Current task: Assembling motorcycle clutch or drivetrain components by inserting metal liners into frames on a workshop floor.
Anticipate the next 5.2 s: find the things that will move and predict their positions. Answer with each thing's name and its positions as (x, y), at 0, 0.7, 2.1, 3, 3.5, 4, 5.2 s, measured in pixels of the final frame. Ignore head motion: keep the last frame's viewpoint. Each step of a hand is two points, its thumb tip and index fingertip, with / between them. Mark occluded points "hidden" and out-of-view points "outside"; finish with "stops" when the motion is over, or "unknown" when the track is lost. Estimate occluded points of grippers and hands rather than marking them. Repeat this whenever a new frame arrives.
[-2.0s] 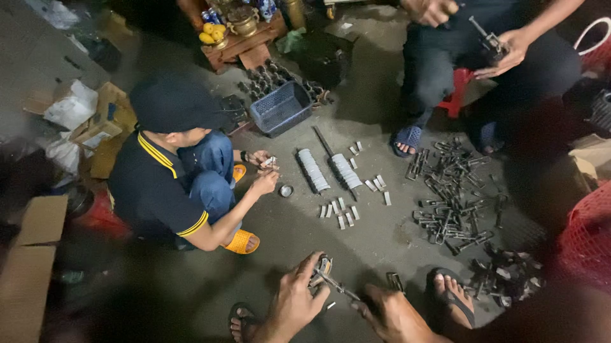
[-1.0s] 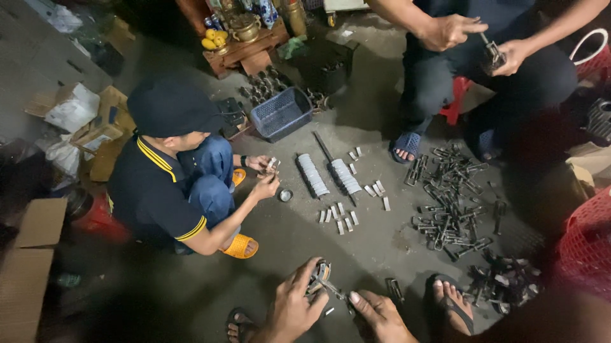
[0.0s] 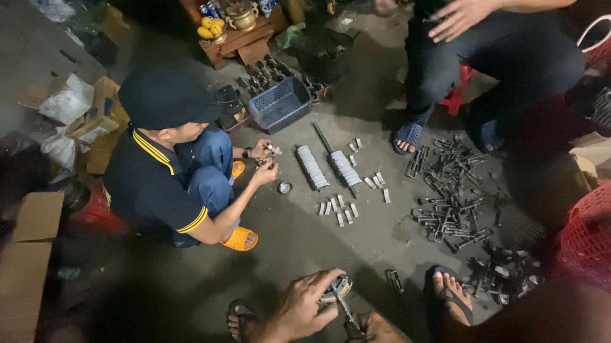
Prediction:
metal screw clamp loaded with clutch shoes: (337, 291) (328, 273) (318, 251) (321, 282) (321, 279) (320, 272) (315, 260)
empty metal clamp used as a wrench: (394, 283) (394, 283) (385, 244) (362, 285) (365, 281) (371, 273) (369, 269)
left hand: (334, 305)/(337, 270) (323, 277)/(326, 238) (324, 264)/(313, 231) (330, 298)/(333, 293) (328, 293)/(330, 276) (326, 284)/(321, 273) (321, 268)/(315, 234)
right hand: (353, 339)/(358, 330) (340, 317)/(358, 299) (379, 251)/(376, 242) (351, 289)/(359, 265) (358, 269)/(360, 270) (364, 257)/(367, 273) (360, 262)/(365, 256)

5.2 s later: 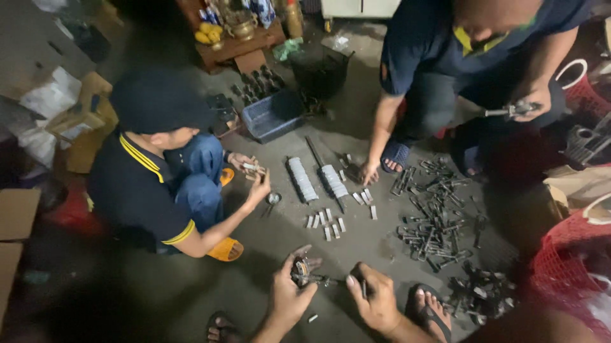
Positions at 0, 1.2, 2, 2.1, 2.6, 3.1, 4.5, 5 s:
metal screw clamp loaded with clutch shoes: (307, 274) (414, 234) (481, 270) (477, 271) hidden hidden hidden hidden
metal clamp frame with bolt: hidden hidden hidden hidden hidden (453, 216) (343, 251) (341, 256)
empty metal clamp used as a wrench: (363, 287) (464, 234) (402, 277) (399, 279) (388, 287) (399, 278) stops
left hand: (313, 282)/(309, 248) (307, 272)/(299, 261) (324, 195)/(324, 191) (289, 201)/(303, 201) (267, 216)/(269, 212) (265, 222)/(264, 218) (353, 254)/(350, 258) (347, 257)/(339, 265)
right hand: (352, 278)/(357, 272) (433, 248)/(437, 249) (496, 275)/(496, 275) (495, 276)/(496, 280) (393, 318)/(392, 309) (468, 237)/(455, 216) (350, 199)/(347, 191) (350, 201)/(342, 195)

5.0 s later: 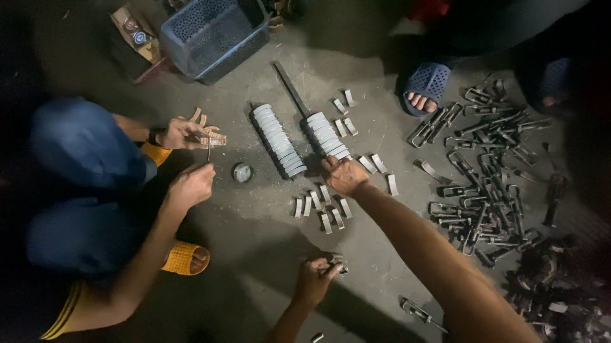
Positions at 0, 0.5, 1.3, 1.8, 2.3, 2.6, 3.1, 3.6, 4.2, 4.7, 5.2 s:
metal clamp frame with bolt: (331, 263) (327, 241) (344, 250) (340, 249) (341, 249) (338, 246) (345, 253) (342, 254) (344, 252) (341, 247) (341, 245)
thin grey friction liner: (340, 158) (365, 208) (364, 252) (358, 255) (360, 257) (359, 256) (361, 259) hidden hidden (362, 259) (364, 256)
curved clutch shoe with grey coating: (392, 185) (392, 185) (392, 185) (392, 185) (392, 185) (387, 189) (368, 266) (364, 263) (361, 256) stops
curved clutch shoe with grey coating: (432, 171) (432, 171) (432, 171) (432, 171) (432, 171) (432, 171) (432, 171) (432, 171) (432, 171) (432, 171) (407, 192)
left hand: (339, 266)/(328, 274) (320, 244)/(317, 241) (345, 255)/(342, 249) (342, 255)/(339, 252) (343, 257)/(340, 253) (343, 257)/(340, 251) (343, 259)/(340, 256) (339, 260)/(336, 255) (340, 258)/(337, 252) (341, 258)/(340, 253) (344, 256)/(344, 253)
right hand: (340, 181)/(328, 171) (372, 207)/(373, 204) (378, 247)/(373, 248) (377, 262)/(374, 266) (386, 217)/(395, 215) (385, 204)/(395, 197) (378, 268)/(374, 274) (373, 262)/(373, 271) (374, 256)/(373, 270) (450, 187)/(452, 187) (413, 202)/(416, 198)

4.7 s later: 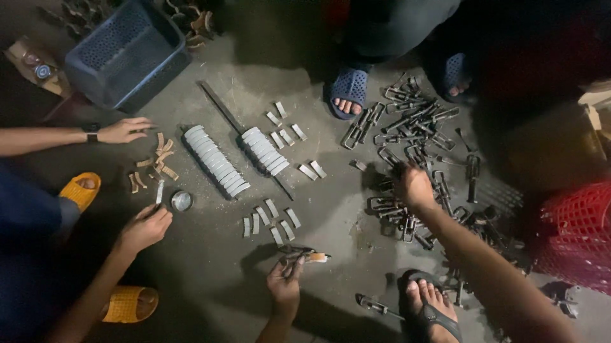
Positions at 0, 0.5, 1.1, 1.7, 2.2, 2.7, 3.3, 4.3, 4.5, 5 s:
metal clamp frame with bolt: (298, 252) (298, 249) (302, 251) (299, 252) (300, 252) (308, 252) (312, 254) outside outside outside
curved clutch shoe with grey coating: (361, 166) (349, 186) (317, 252) (318, 256) (317, 257) hidden hidden hidden hidden hidden
left hand: (299, 262)/(298, 257) (303, 259)/(302, 257) (302, 257)/(298, 251) (304, 260)/(300, 256) (304, 259)/(299, 250) (305, 257)/(302, 240) (330, 253)/(298, 240) outside/(306, 339) outside outside
right hand: (391, 174)/(394, 174) (362, 194)/(364, 190) (346, 257)/(337, 242) (338, 262)/(327, 248) (332, 267)/(326, 247) (325, 267)/(323, 248) (327, 269)/(322, 246) outside outside outside

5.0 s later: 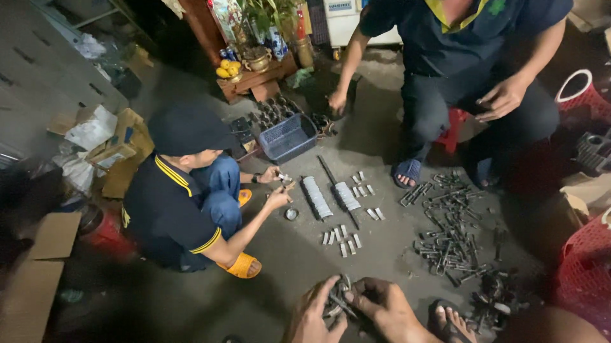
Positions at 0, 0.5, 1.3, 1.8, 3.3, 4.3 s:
metal clamp frame with bolt: (340, 301) (333, 306) (334, 302) (318, 293) (318, 285) (321, 285)
left hand: (341, 317)/(334, 275) (329, 319)/(324, 277) (333, 315)/(325, 274) (317, 304)/(309, 268) (316, 296)/(304, 259) (320, 297)/(307, 261)
right hand: (350, 296)/(351, 300) (339, 301)/(341, 301) (342, 296)/(340, 298) (346, 317)/(345, 305) (355, 307)/(359, 302) (355, 296)/(358, 311)

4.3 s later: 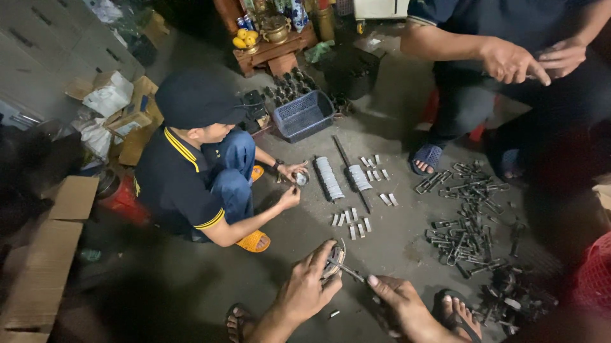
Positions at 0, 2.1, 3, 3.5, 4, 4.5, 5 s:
metal clamp frame with bolt: (340, 265) (352, 289) (323, 262) (322, 261) (327, 268) (333, 280) (336, 283)
empty metal clamp used as a wrench: hidden (414, 300) (392, 275) (385, 267) (377, 275) (372, 282) (371, 288)
left hand: (339, 276)/(330, 240) (346, 296)/(351, 262) (318, 268)/(311, 237) (319, 268)/(306, 237) (328, 279)/(328, 261) (334, 294)/(337, 281) (337, 296)/(341, 284)

